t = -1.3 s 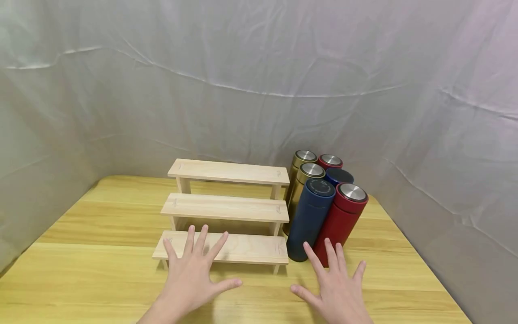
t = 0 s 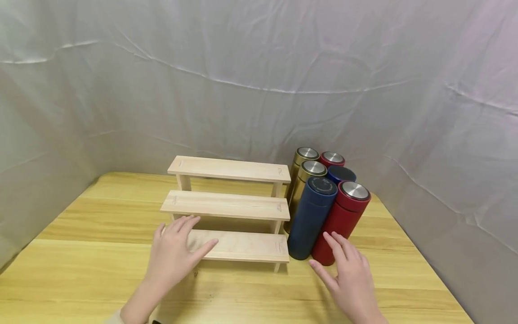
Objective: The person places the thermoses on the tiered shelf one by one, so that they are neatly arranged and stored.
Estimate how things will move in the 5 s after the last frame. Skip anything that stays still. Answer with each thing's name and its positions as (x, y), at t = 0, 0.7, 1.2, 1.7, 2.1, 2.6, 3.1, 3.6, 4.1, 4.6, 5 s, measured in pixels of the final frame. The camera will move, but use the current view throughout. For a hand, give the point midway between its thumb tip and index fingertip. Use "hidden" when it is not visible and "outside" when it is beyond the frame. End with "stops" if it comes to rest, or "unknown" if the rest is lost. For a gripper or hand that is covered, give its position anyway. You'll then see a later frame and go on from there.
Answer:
matte red thermos: (342, 222) (342, 222) (342, 222) (342, 222) (342, 222) (342, 222) (341, 225) (344, 226) (356, 225) (362, 225) (355, 220)
left hand: (209, 229) (186, 222) (169, 220) (169, 231) (173, 235) stops
right hand: (318, 247) (344, 235) (363, 230) (362, 228) (359, 224) (353, 219) (347, 215) (352, 219) (366, 219) (369, 215) (361, 209)

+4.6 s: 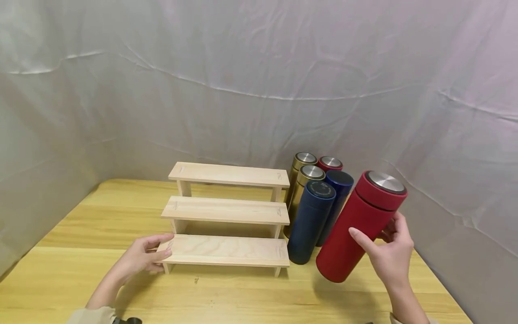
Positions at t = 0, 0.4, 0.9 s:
matte red thermos: (360, 227) (353, 221) (332, 209)
right hand: (367, 217) (359, 211) (337, 199)

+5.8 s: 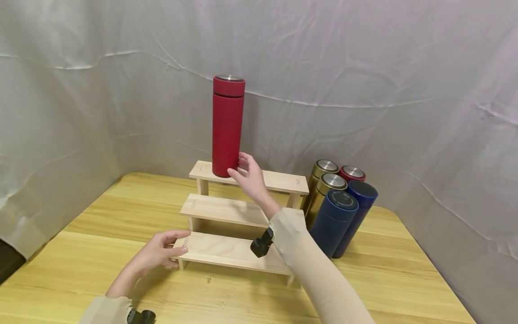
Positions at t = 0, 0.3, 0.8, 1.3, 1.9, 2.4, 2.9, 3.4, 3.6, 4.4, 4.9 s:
right hand: (235, 161) (237, 160) (238, 162) (244, 169) (254, 187) (263, 206) (276, 224) (292, 234) (302, 237) (341, 231) (354, 223)

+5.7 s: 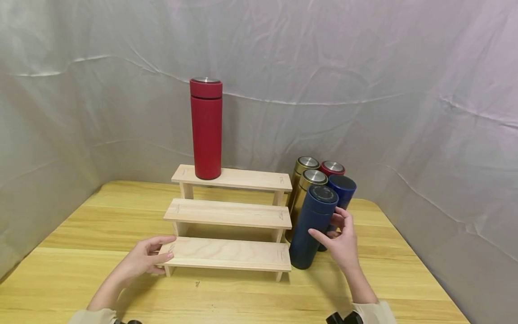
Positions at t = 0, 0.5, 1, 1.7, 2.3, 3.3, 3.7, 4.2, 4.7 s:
matte slate-blue thermos: (312, 227) (313, 227) (313, 227) (312, 227) (313, 226) (316, 211) (319, 206) (320, 197) (312, 188)
right hand: (323, 218) (319, 222) (314, 227) (314, 227) (314, 226) (320, 212) (322, 204) (325, 194) (318, 185)

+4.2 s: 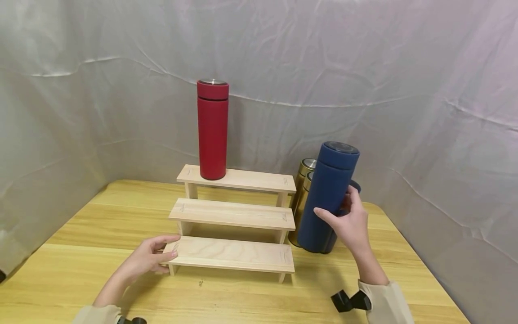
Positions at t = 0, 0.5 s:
matte slate-blue thermos: (328, 197) (321, 187)
right hand: (329, 196) (322, 187)

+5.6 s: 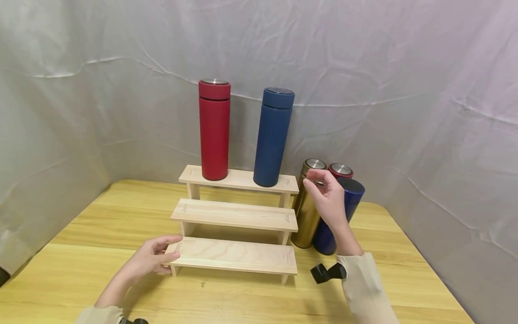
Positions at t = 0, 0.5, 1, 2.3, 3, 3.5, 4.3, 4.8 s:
right hand: (308, 177) (324, 193) (340, 201) (357, 200) (347, 208) (343, 207) (348, 210) (353, 209)

